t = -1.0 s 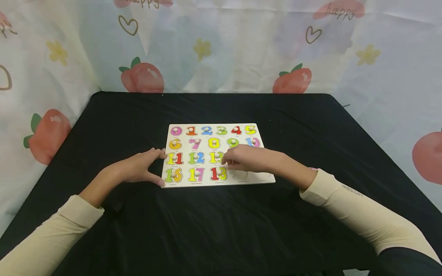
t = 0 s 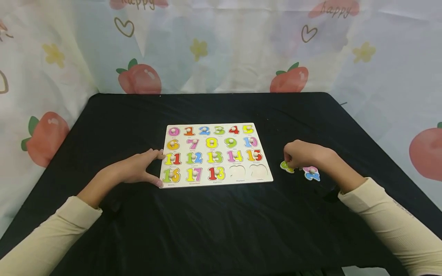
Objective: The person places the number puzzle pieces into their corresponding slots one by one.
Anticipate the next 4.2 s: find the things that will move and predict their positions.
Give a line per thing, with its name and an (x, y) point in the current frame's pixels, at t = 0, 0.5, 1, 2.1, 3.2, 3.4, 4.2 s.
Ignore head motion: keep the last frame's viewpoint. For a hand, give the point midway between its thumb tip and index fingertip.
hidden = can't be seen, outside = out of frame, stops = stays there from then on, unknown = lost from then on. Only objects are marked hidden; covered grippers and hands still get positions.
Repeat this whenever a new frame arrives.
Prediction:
yellow and green number 19 puzzle piece: (288, 167) (260, 170) (237, 173) stops
pink and blue number 20 puzzle piece: (311, 173) (311, 173) (311, 173) (312, 175) (273, 167) (268, 168) hidden
right hand: (295, 165) (267, 169) (246, 173) (313, 171) (280, 168) (274, 169) unknown

